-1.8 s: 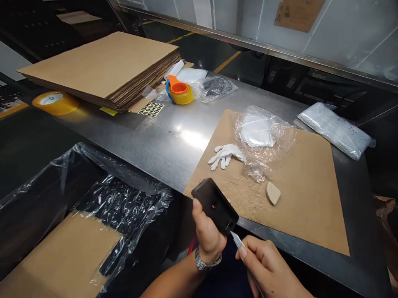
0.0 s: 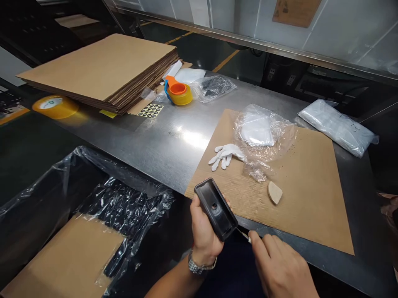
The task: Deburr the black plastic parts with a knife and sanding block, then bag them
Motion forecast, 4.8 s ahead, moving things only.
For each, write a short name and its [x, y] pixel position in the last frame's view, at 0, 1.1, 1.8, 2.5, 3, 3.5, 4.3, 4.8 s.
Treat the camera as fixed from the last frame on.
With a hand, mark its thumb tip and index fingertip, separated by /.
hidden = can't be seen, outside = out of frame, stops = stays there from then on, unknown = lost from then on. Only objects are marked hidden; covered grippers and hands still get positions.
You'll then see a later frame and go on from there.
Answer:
black plastic housing: [216, 209] [219, 213] [222, 212] [227, 209] [230, 207] [247, 226] [253, 251] [248, 237]
cream utility knife: [262, 252] [271, 258] [273, 254] [268, 252] [288, 233] [304, 205] stops
left hand: [200, 192]/[221, 195] [201, 195]/[215, 181] [210, 192]/[221, 181] unknown
right hand: [264, 248]/[251, 233] [263, 251]/[254, 233] [266, 247]/[258, 235] [260, 242]/[260, 248] [281, 212]/[273, 217] [260, 241]/[250, 226] [255, 213]/[250, 213] [257, 241]/[253, 223]

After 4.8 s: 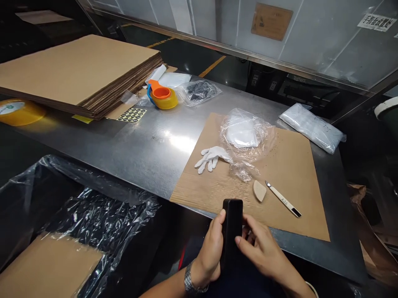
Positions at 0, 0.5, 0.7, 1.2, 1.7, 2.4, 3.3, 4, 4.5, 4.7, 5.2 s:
black plastic housing: [232, 234] [233, 241] [228, 235] [233, 238] [234, 232] [249, 223] stops
left hand: [226, 210]/[237, 209] [229, 213]/[238, 218] [225, 211]/[238, 219] [230, 212]/[245, 217] [230, 209]/[248, 226] [240, 239]/[247, 216] [240, 243]/[246, 216] [242, 242]/[247, 217] [242, 237]/[246, 221] [241, 234]/[245, 220] [242, 234]/[246, 217]
right hand: [240, 237]/[237, 221] [241, 217]/[243, 229] [236, 252]/[230, 218] [251, 230]/[247, 206] [250, 213]/[244, 200] [256, 210]/[253, 201] [256, 211]/[253, 200] [254, 213]/[254, 200] [252, 216]/[255, 200] [252, 216]/[255, 201] [252, 211]/[251, 202]

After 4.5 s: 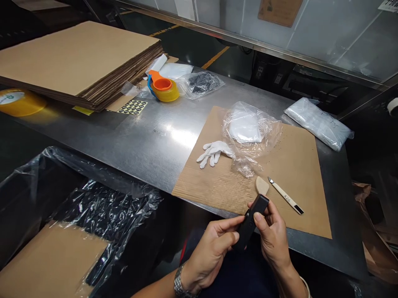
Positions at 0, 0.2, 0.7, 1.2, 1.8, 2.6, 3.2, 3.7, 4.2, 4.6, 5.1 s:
black plastic housing: [251, 223] [250, 223] [249, 221] [248, 220] [248, 220] [247, 222] [246, 196] [243, 191] [240, 192] stops
small clear plastic bag: hidden hidden hidden hidden hidden hidden hidden [245, 125] [245, 127] [247, 132] [250, 152]
left hand: [245, 234]/[249, 217] [244, 230]/[248, 216] [244, 230]/[249, 213] [242, 238]/[249, 212] [243, 236]/[250, 215] [240, 227]/[245, 217] [229, 208]/[229, 195] [236, 198]/[235, 183] [230, 193]/[231, 180] [235, 167]/[239, 154] [250, 154]/[248, 161]
right hand: [254, 213]/[257, 196] [255, 213]/[257, 197] [255, 207]/[253, 199] [254, 205]/[251, 198] [253, 207]/[253, 196] [252, 208]/[253, 196] [241, 188]/[248, 176] [246, 135]/[248, 133] [248, 132]/[249, 130] [258, 127]/[256, 130] [261, 159]/[257, 162]

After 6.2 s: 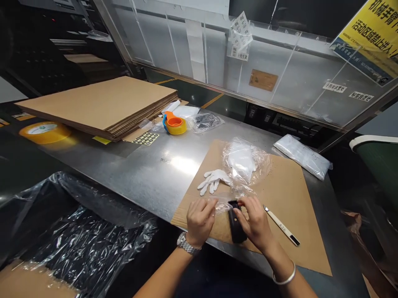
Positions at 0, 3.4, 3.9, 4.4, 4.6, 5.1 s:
beige sanding block: [258, 214] [258, 214] [258, 214] [258, 214] [258, 218] [259, 230]
black plastic housing: hidden outside outside [355, 191] [268, 215] [237, 240]
right hand: [236, 211]/[235, 209] outside outside [345, 211]/[351, 190] [270, 242]/[269, 213] [258, 237]/[254, 217]

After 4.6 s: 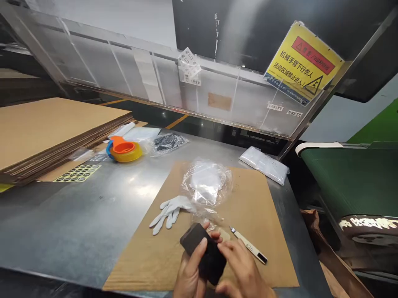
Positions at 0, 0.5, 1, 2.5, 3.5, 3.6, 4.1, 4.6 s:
beige sanding block: [221, 245] [214, 265] outside outside outside outside [218, 244] [220, 243]
black plastic housing: [203, 252] outside outside outside outside [154, 297] outside outside
left hand: [206, 241]/[209, 226] [190, 296]/[200, 275] outside [169, 264]/[198, 258] [174, 258]/[184, 259] [171, 258]/[182, 255] [181, 280]/[182, 252] [180, 281]/[194, 272]
right hand: [218, 281]/[220, 242] [210, 276]/[205, 251] outside/[170, 294] outside outside outside [212, 257]/[211, 240] [201, 275]/[198, 263]

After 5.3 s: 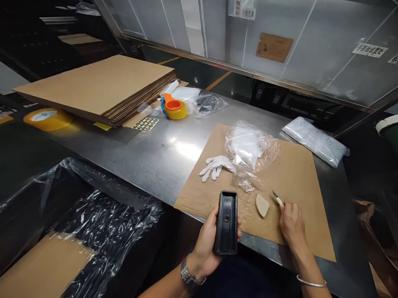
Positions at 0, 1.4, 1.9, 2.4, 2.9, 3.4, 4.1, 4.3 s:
cream utility knife: [287, 212] [230, 268] [228, 266] [226, 265] [233, 260] [224, 269] hidden hidden
black plastic housing: [227, 223] [208, 211] [205, 212] [202, 213] [191, 216] [186, 220] [187, 220] [191, 218]
left hand: [221, 205]/[237, 217] [195, 201]/[216, 200] [191, 203]/[213, 201] [187, 206]/[210, 201] [173, 217]/[194, 203] [165, 225]/[187, 206] [167, 224]/[190, 209] [170, 219]/[194, 206]
right hand: [282, 206]/[280, 208] [224, 256]/[230, 281] [219, 256]/[230, 279] [217, 255]/[228, 281] [227, 258]/[229, 269] [226, 258]/[222, 250] unknown

